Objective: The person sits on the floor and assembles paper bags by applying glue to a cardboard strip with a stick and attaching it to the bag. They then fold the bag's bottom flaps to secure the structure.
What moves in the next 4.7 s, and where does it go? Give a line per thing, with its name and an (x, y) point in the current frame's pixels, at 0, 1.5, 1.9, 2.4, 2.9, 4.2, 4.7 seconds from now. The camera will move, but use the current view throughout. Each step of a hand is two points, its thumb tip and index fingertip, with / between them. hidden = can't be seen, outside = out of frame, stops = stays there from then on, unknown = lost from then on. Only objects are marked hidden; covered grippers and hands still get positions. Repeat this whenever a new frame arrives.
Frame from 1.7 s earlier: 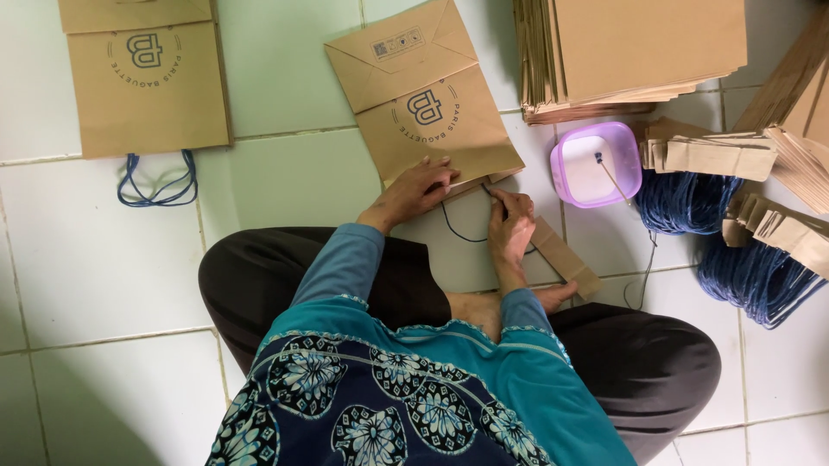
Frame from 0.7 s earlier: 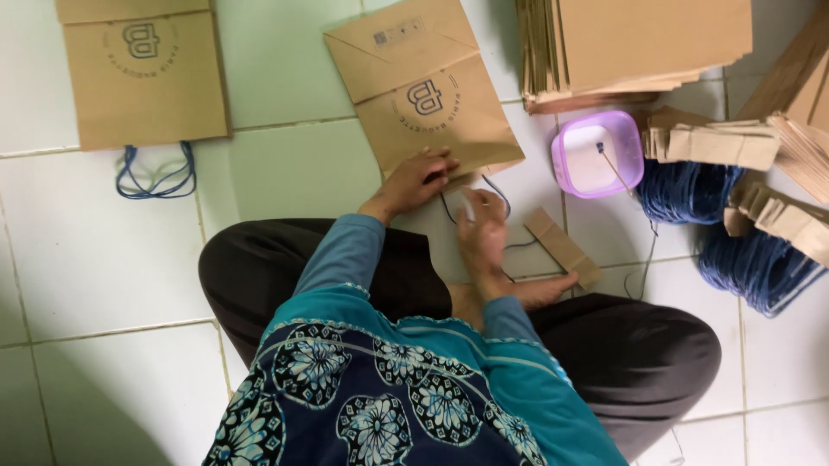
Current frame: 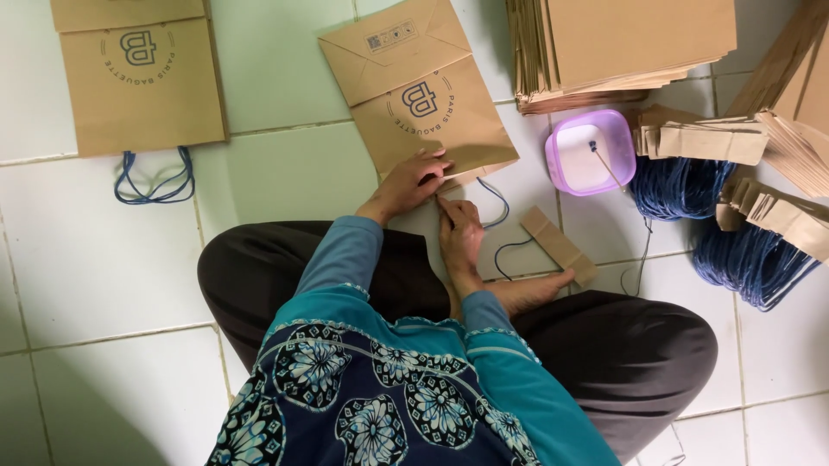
cardboard strip with blue cord handle: (461, 186) (454, 187) (451, 191) (459, 191) (460, 187) hidden (407, 231)
left hand: (445, 179)/(442, 181) (446, 181)/(442, 180) (446, 180)/(441, 179) (446, 181)/(442, 178) (447, 181)/(450, 174) (446, 209)/(450, 174) (434, 239)/(432, 198)
right hand: (443, 206)/(438, 200) (442, 211)/(440, 202) (444, 211)/(440, 206) (445, 212)/(441, 203) (495, 198)/(487, 188) (451, 189)/(457, 164) (448, 184)/(450, 152)

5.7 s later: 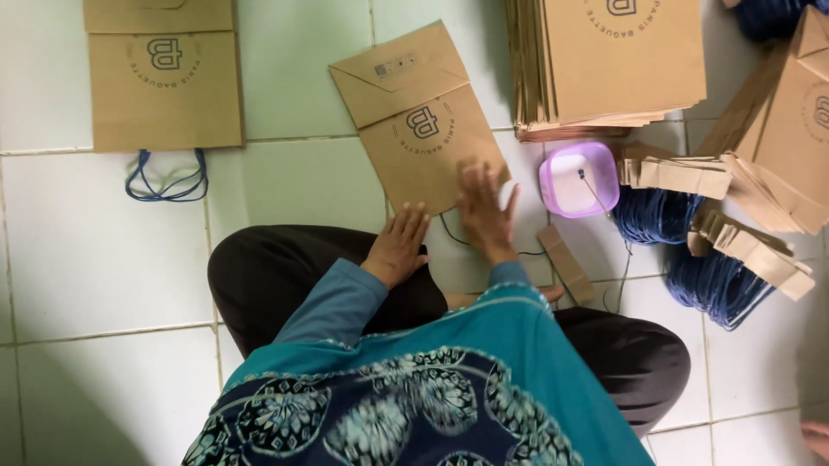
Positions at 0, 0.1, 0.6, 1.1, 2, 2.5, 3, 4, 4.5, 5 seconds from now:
cardboard strip with blue cord handle: (566, 264) (566, 264) (566, 264) (566, 264) (566, 264) (566, 264) (566, 264) (493, 193) (481, 204) (472, 208)
left hand: (431, 257)/(427, 218) (429, 260)/(424, 220) (424, 259)/(422, 223) (422, 260)/(421, 225) (421, 258)/(422, 223) (421, 260)/(423, 223) (422, 251)/(422, 218) (489, 224)/(506, 233) (481, 225)/(502, 220) (463, 216)/(493, 224)
right hand: (461, 192)/(467, 165) (480, 175)/(492, 150) (479, 176)/(489, 150) (473, 173)/(482, 147) (429, 205)/(428, 175) (436, 224)/(435, 194) (451, 244)/(457, 223) (563, 245)/(551, 239) (506, 262)/(501, 268) (493, 280)/(490, 281)

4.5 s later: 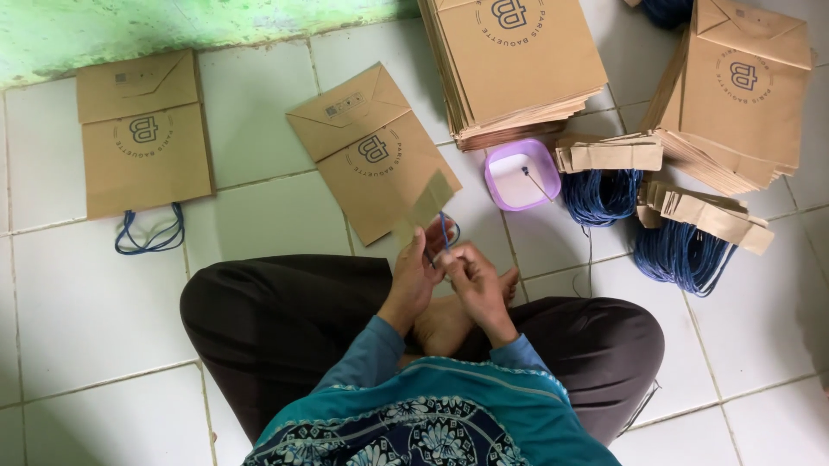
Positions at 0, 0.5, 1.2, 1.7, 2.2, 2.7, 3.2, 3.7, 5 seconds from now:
cardboard strip with blue cord handle: (426, 210) (417, 214) (414, 222) (420, 231) (431, 215) (441, 212) (450, 211) (442, 211) (440, 213)
wooden glue stick: (539, 185) (539, 185) (537, 187) (526, 189) (532, 194) (466, 226) (469, 227) (508, 213) (506, 214)
left hand: (418, 225)/(442, 219) (405, 221)/(434, 223) (401, 228)/(431, 221) (417, 243)/(436, 222) (442, 227)/(454, 225) (456, 233)/(461, 234) (462, 235)/(471, 237) (454, 235)/(476, 215) (448, 244)/(474, 220)
right hand: (448, 256)/(444, 262) (431, 271)/(428, 273) (542, 198)/(550, 194) (542, 200)/(541, 202) (543, 211)/(539, 206) (487, 247)/(487, 245) (487, 248)/(485, 243) (529, 239)/(524, 233) (526, 238)/(523, 235)

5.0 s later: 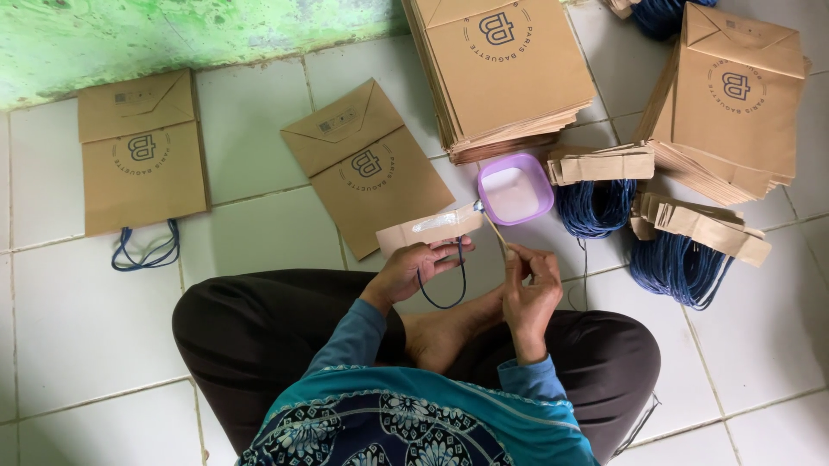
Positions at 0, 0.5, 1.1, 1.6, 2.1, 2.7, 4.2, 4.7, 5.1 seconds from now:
wooden glue stick: (494, 228) (438, 248) (431, 250) (471, 239) (450, 241) (435, 246) (442, 245) (433, 252) (419, 257)
left hand: (437, 259)/(463, 235) (448, 245)/(466, 227) (446, 250)/(467, 234) (440, 244)/(463, 223) (443, 248)/(466, 232) (444, 238)/(464, 226) (436, 246)/(454, 219) stops
right hand: (515, 252)/(511, 249) (459, 265)/(456, 263) (450, 270)/(447, 266) (488, 265)/(483, 257) (472, 265)/(469, 255) (459, 272)/(454, 262) (464, 266)/(460, 259) (460, 269)/(456, 264) (444, 271)/(442, 264)

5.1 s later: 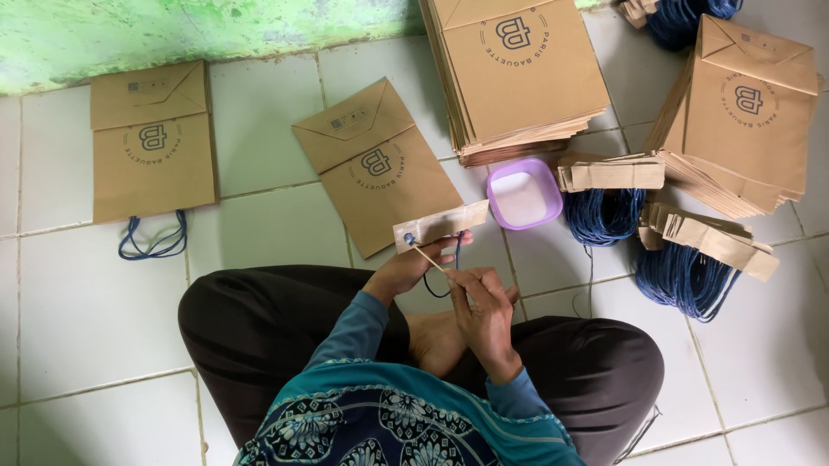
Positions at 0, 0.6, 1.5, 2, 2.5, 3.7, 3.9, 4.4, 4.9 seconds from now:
wooden glue stick: (429, 258) (459, 247) (441, 251) (486, 238) (496, 236) (483, 239) (503, 237) (480, 240) (469, 246)
right hand: (453, 273)/(451, 266) (475, 272)/(470, 260) (462, 275)/(458, 265) (501, 263)/(497, 255) (516, 260)/(510, 256) (505, 263)/(497, 259) (518, 261)/(511, 256) (500, 264)/(497, 261) (488, 267)/(489, 261)

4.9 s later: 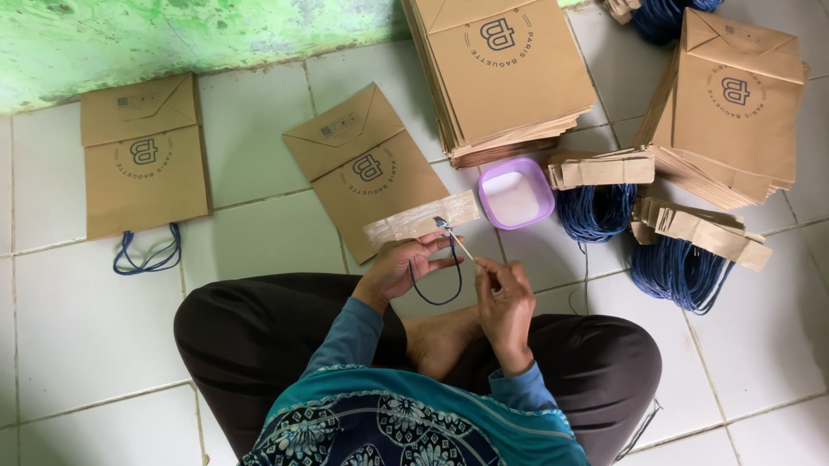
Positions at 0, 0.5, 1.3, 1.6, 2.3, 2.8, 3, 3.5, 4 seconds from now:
cardboard strip with blue cord handle: (421, 220) (425, 222) (432, 220) (439, 220) (427, 214) (429, 208) (434, 208) (460, 215) (468, 218)
wooden glue stick: (461, 246) (477, 233) (454, 248) (447, 250) (516, 218) (507, 221) (509, 218) (476, 259) (494, 246)
left hand: (427, 251)/(454, 224) (433, 255)/(455, 223) (439, 264)/(459, 210) (445, 259)/(468, 215) (440, 249)/(459, 217) (443, 245)/(461, 212) (449, 246)/(464, 211) (481, 246)/(493, 223) (473, 259)/(494, 216)
right hand: (480, 267)/(481, 261) (498, 264)/(495, 255) (476, 273)/(475, 263) (469, 275)/(466, 264) (523, 227)/(523, 223) (522, 231)/(517, 229) (527, 228)/(524, 226) (499, 281)/(500, 288) (516, 268)/(512, 270)

